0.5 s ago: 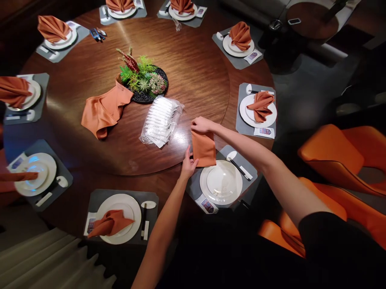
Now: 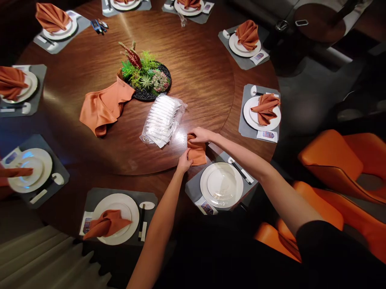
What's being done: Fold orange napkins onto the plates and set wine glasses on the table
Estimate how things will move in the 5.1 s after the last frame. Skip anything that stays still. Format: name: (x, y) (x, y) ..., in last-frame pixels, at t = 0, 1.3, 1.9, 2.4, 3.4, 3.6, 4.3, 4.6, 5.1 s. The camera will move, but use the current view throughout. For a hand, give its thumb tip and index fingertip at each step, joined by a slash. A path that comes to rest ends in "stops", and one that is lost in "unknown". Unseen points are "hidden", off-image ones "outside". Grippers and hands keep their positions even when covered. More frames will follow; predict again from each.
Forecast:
folded orange napkin: (197, 151) (188, 151) (188, 155) (187, 156) (202, 207) (216, 234) (269, 217) (263, 200) (229, 184)
left hand: (192, 161)/(191, 148) (184, 152)/(182, 145) (185, 157)/(187, 157) (187, 155)/(189, 157) (205, 209)/(207, 201) (216, 237)/(221, 228) (260, 223)/(256, 210) (260, 212)/(253, 205) (235, 189)/(229, 189)
right hand: (191, 141)/(192, 140) (197, 157)/(193, 155) (194, 152)/(190, 154) (186, 150)/(184, 142) (206, 199)/(202, 196) (220, 233)/(213, 220) (280, 229)/(266, 211) (268, 209)/(255, 198) (255, 166)/(253, 165)

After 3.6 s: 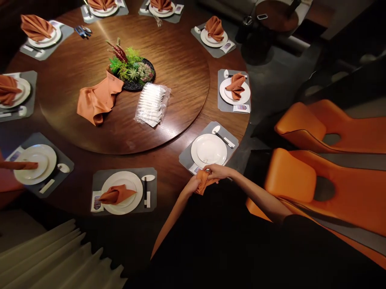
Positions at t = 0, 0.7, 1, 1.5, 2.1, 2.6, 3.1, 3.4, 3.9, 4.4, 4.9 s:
folded orange napkin: (204, 181) (242, 155) (237, 146) (213, 145) (210, 140) (216, 138) (213, 143) (211, 145) stops
left hand: (204, 181)/(207, 176) (232, 158)/(231, 155) (232, 152)/(228, 152) (217, 148)/(212, 151) (213, 142)/(209, 146) (215, 140)/(204, 145) (223, 147)/(216, 148) (215, 147)/(209, 149) (214, 146)/(208, 150) (215, 151)/(209, 152) (208, 159)/(202, 156)
right hand: (207, 178)/(201, 173) (245, 159)/(237, 154) (238, 150)/(230, 148) (232, 131)/(231, 132) (232, 122)/(231, 122) (233, 123)/(232, 124) (233, 126)/(232, 126) (232, 127)/(231, 128) (225, 137)/(217, 133) (221, 142)/(214, 140) (221, 142)/(214, 140)

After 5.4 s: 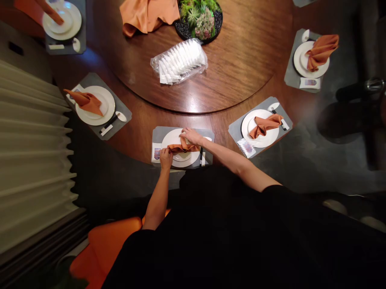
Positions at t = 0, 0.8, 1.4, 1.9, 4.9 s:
crumpled orange napkin: (148, 14) (148, 14) (148, 14) (148, 14) outside
clear plastic bag of wet wipes: (180, 62) (180, 62) (180, 62) (180, 66) outside
left hand: (170, 153)/(172, 151) (175, 151)/(174, 148) (157, 134)/(158, 131) (161, 75)/(159, 78) outside
right hand: (187, 139)/(182, 137) (182, 141)/(183, 141) (201, 110)/(210, 103) (203, 107)/(218, 98) outside

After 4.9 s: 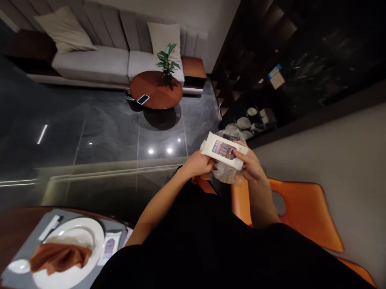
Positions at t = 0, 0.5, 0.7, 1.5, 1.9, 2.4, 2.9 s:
crumpled orange napkin: (204, 184) (65, 74) outside outside outside outside outside
clear plastic bag of wet wipes: (227, 165) (76, 77) (3, 58) outside outside outside outside
white wet wipe packet: (224, 150) (93, 72) (41, 65) outside outside hidden hidden
left hand: (209, 162)/(215, 160) (78, 90)/(78, 88) (17, 70)/(14, 68) outside outside outside outside
right hand: (232, 150)/(234, 147) (91, 71)/(100, 76) (44, 66)/(49, 70) outside outside outside unknown

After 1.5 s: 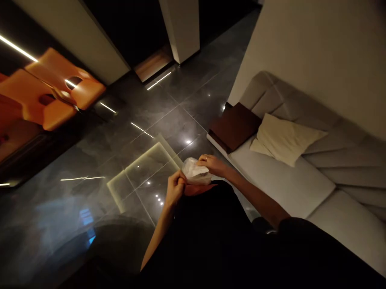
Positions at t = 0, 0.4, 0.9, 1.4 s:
crumpled orange napkin: (197, 189) (173, 77) (178, 4) outside
clear plastic bag of wet wipes: (194, 171) (166, 70) (183, 12) outside
white wet wipe packet: (200, 169) (183, 74) hidden hidden
left hand: (183, 183)/(183, 186) (170, 75)/(171, 75) (185, 5)/(184, 5) outside
right hand: (201, 167)/(197, 169) (183, 76)/(180, 74) (190, 24)/(189, 24) unknown

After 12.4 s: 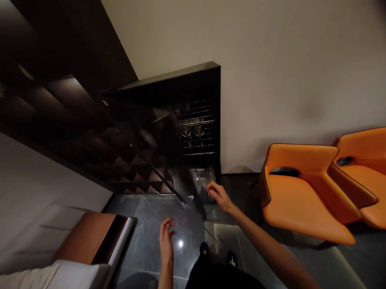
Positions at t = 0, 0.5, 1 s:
dark glass cabinet door: (160, 149) (122, 160) (78, 172)
right hand: (211, 188)/(210, 191) (186, 147)/(188, 148) (156, 121)/(163, 114)

